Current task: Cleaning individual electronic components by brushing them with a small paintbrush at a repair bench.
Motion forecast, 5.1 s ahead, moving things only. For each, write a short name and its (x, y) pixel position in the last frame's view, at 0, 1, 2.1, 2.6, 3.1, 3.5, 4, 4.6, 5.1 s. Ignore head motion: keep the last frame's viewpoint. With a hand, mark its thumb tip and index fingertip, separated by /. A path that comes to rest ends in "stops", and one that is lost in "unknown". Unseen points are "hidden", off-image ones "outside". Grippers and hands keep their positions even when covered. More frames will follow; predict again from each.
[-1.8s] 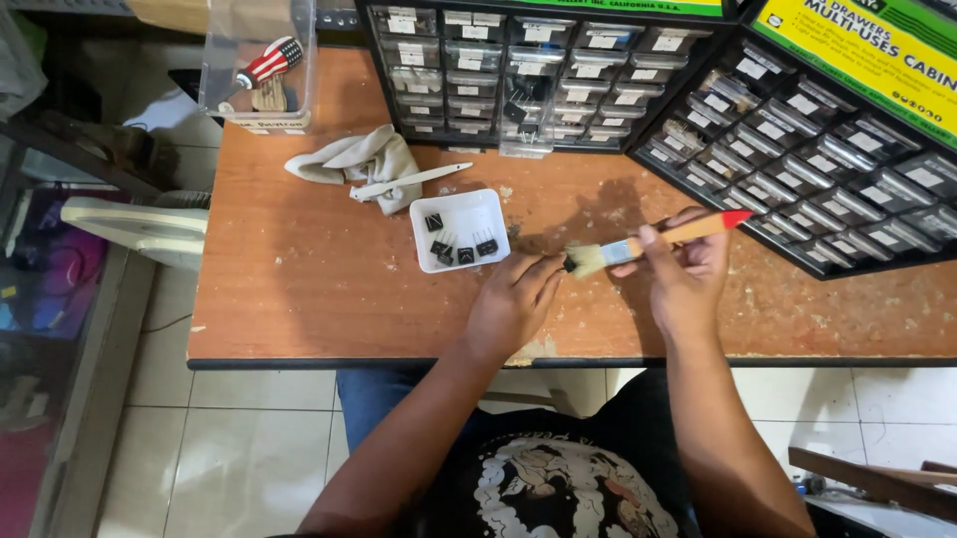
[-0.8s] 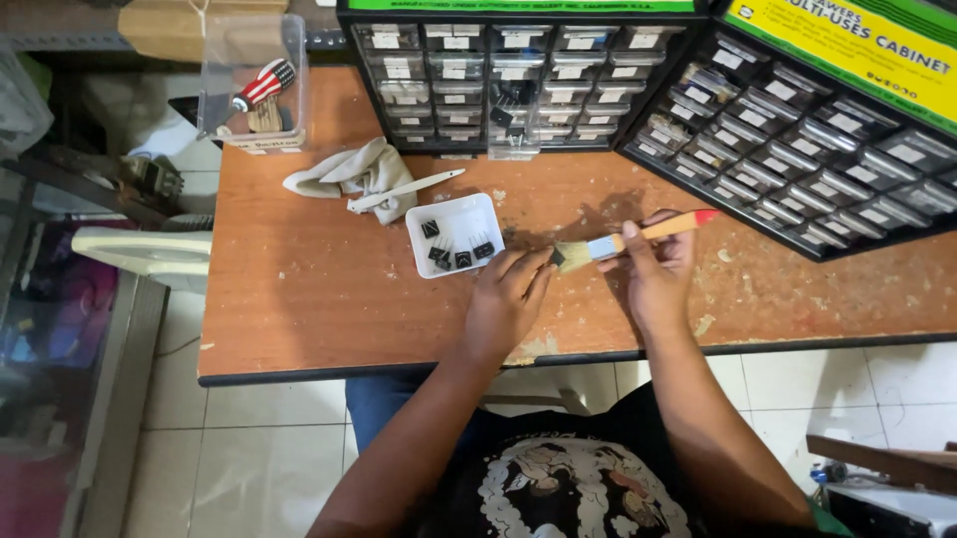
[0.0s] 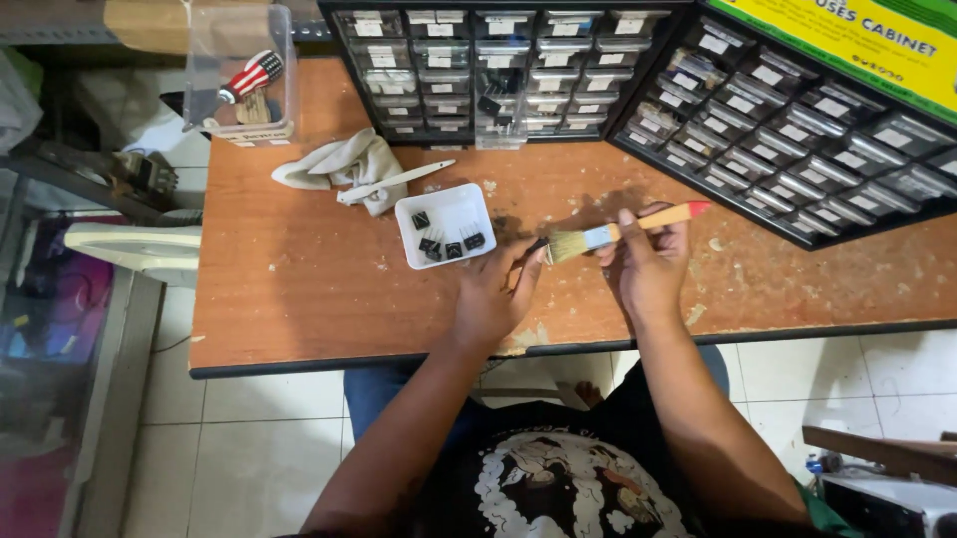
small black component with wire leads: (543, 248) (536, 241) (542, 244) (547, 254) (546, 256) (545, 262) (519, 243) (508, 240) (521, 248)
left hand: (542, 256)/(537, 243) (540, 249)/(533, 242) (542, 255)/(536, 245) (553, 262)/(544, 264) (555, 264)/(551, 237) (555, 266)/(553, 247) (537, 255)/(519, 231) (522, 248)/(503, 227) (538, 253)/(523, 234)
right hand: (627, 215)/(642, 213) (627, 217)/(635, 218) (625, 216)/(630, 222) (621, 217)/(627, 223) (619, 220)/(626, 224) (630, 219)/(637, 222) (621, 226)/(630, 222) (626, 237)/(632, 230) (629, 239)/(631, 231)

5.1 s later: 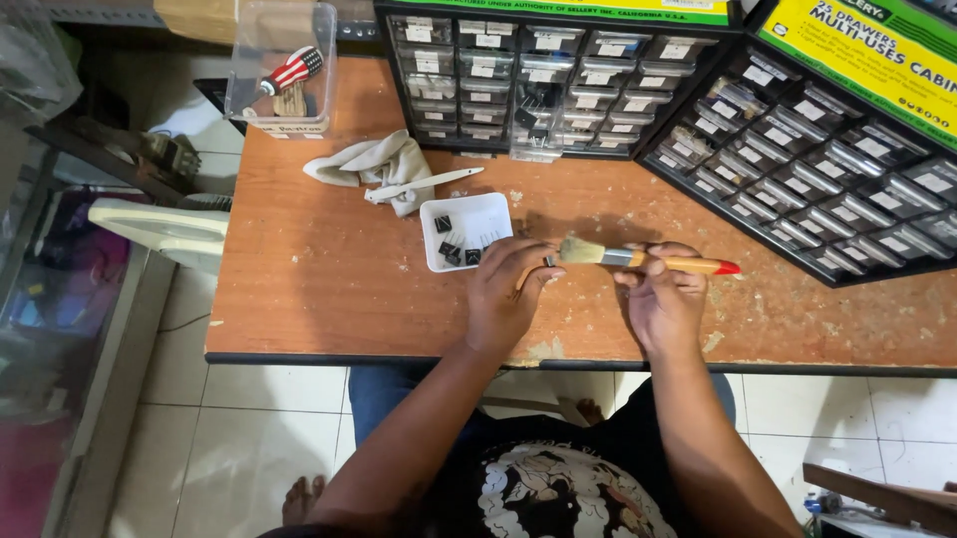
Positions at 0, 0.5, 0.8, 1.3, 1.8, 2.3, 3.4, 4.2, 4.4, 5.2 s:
small black component with wire leads: (549, 260) (538, 256) (548, 265) (546, 261) (555, 262) (570, 261) (561, 265) stops

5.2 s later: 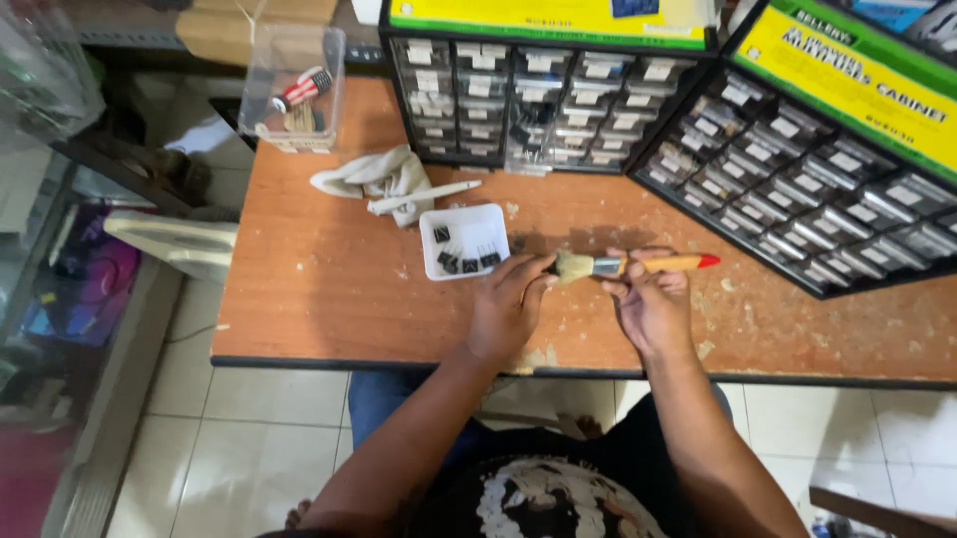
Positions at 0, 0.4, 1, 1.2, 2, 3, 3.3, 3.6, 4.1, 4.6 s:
wooden paintbrush with red tip: (636, 265) (658, 259) (641, 263) (684, 253) (633, 271) (648, 256) (635, 254) stops
small black component with wire leads: (552, 267) (545, 267) (545, 264) (537, 261) (541, 261) (530, 252) (517, 130) (523, 135) hidden hidden
left hand: (551, 273)/(552, 254) (546, 274)/(546, 258) (549, 274)/(546, 257) (538, 270)/(535, 252) (543, 270)/(538, 250) (529, 262)/(524, 242) (525, 141)/(513, 123) (522, 147)/(509, 134) (436, 239)/(446, 235) (432, 221)/(443, 229)
right hand: (633, 264)/(635, 257) (670, 257)/(669, 250) (638, 261)/(645, 257) (673, 254)/(684, 251) (602, 266)/(617, 262) (631, 246)/(637, 246) (618, 247)/(628, 243) stops

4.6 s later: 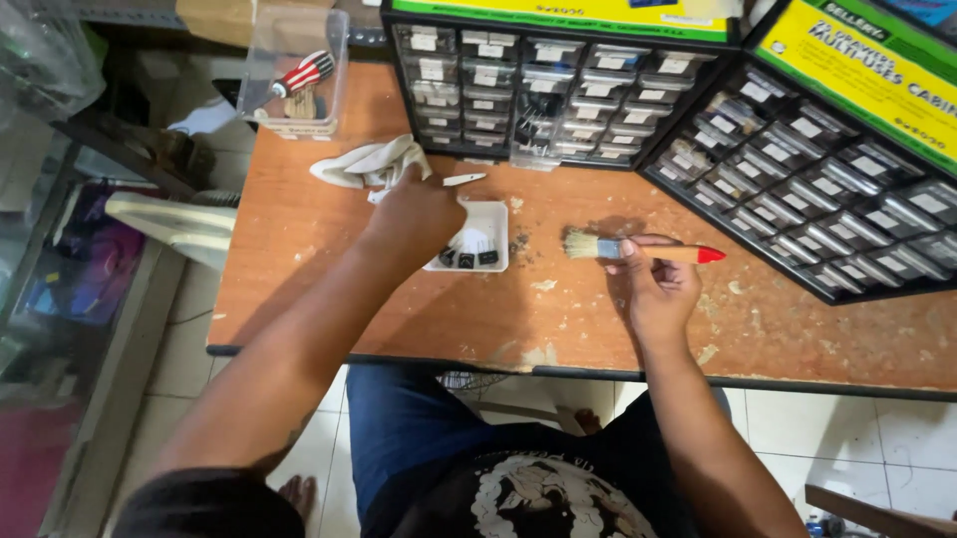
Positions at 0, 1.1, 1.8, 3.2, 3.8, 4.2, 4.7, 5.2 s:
wooden paintbrush with red tip: (644, 251) (639, 280) (634, 282) (611, 298) (613, 312) (617, 313) (622, 305) (616, 311)
small black component with wire leads: hidden (545, 248) (571, 268) (563, 268) (566, 276) (569, 278) (575, 271) (568, 281)
left hand: (432, 213)/(442, 221) (531, 261)/(529, 252) (559, 283)/(555, 264) (545, 270)/(547, 261) (538, 266)/(545, 265) (545, 264)/(549, 263) (536, 274)/(539, 267) (534, 274)/(550, 276)
right hand: (624, 242)/(632, 240) (611, 272)/(601, 259) (561, 282)/(569, 255) (564, 278)/(558, 262) (567, 285)/(568, 266) (563, 288)/(564, 271) (569, 282)/(570, 261) (558, 291)/(560, 270)

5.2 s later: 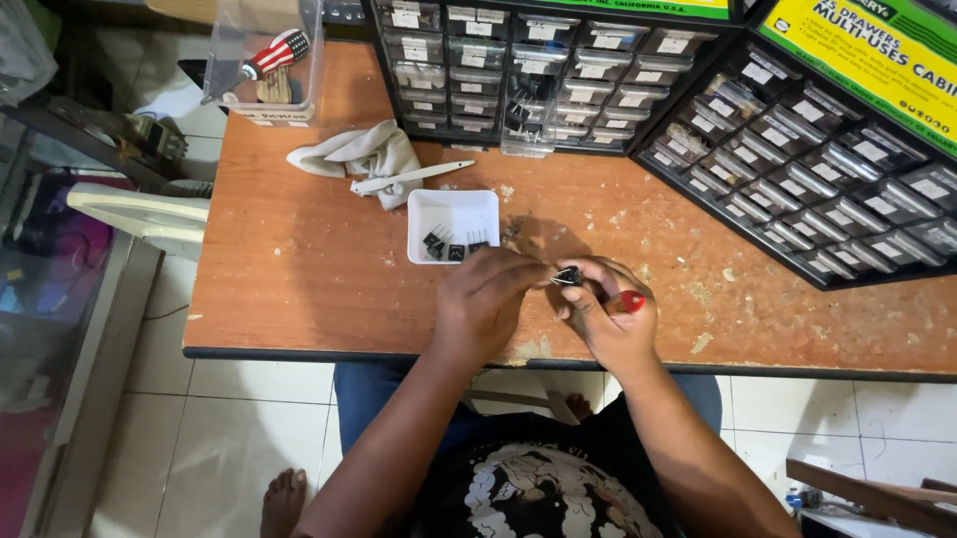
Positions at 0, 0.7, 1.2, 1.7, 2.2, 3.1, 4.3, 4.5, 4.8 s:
wooden paintbrush with red tip: (618, 305) (618, 296) (613, 286) (640, 249) (675, 270) (702, 268) (675, 291) (657, 324) (656, 338)
small black component with wire leads: (570, 276) (563, 278) (567, 267) (560, 243) (560, 249) (568, 250) (552, 234) (550, 237) (565, 252)
left hand: (534, 270)/(551, 272) (527, 282)/(549, 285) (540, 271)/(546, 279) (539, 247)/(544, 241) (551, 262)/(546, 242) (561, 264)/(553, 244) (539, 254)/(540, 246) (539, 252)/(548, 260) (559, 279)/(558, 277)
right hand: (558, 285)/(559, 263) (566, 293)/(559, 280) (564, 278)/(569, 263) (603, 229)/(584, 248) (739, 261)/(662, 255) (732, 234)/(694, 252) (685, 265)/(648, 265) (659, 333)/(635, 307) (650, 340)/(629, 318)

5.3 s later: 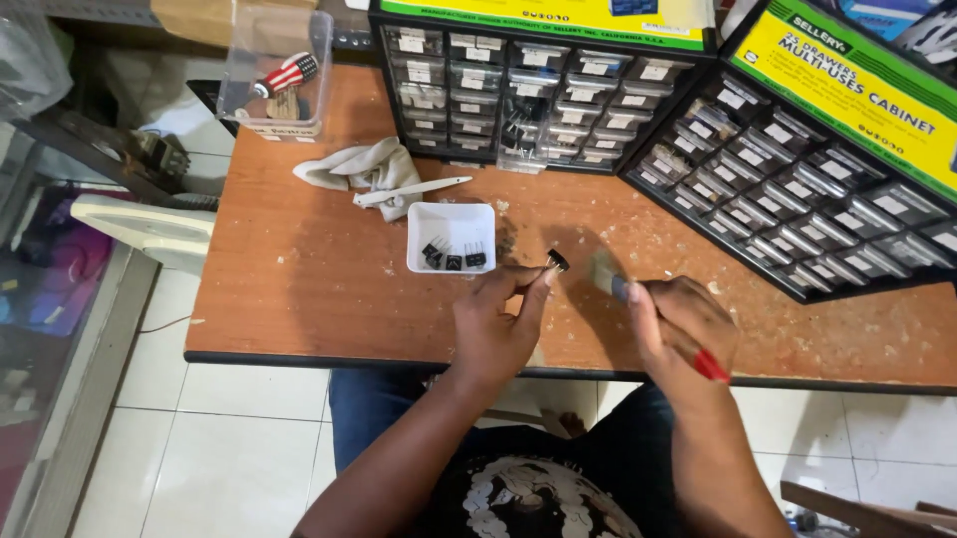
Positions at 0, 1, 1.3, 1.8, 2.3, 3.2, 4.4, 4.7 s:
wooden paintbrush with red tip: (658, 317) (670, 319) (645, 325) (667, 340) (602, 321) (623, 298) (643, 291) (638, 289)
small black component with wire leads: (558, 260) (545, 255) (550, 279) (549, 273) (566, 296) (562, 298) (545, 276) (549, 280)
left hand: (546, 275)/(539, 274) (532, 268)/(528, 260) (536, 289)/(544, 282) (533, 289)/(538, 279) (548, 303)/(551, 295) (568, 303)/(578, 279) (548, 288)/(550, 255) (558, 292)/(539, 234)
right hand: (631, 288)/(634, 309) (662, 298)/(647, 304) (625, 305)/(615, 314) (620, 304)/(630, 322) (560, 306)/(560, 279) (566, 305)/(564, 258) (655, 265)/(628, 271) (675, 266)/(636, 271)

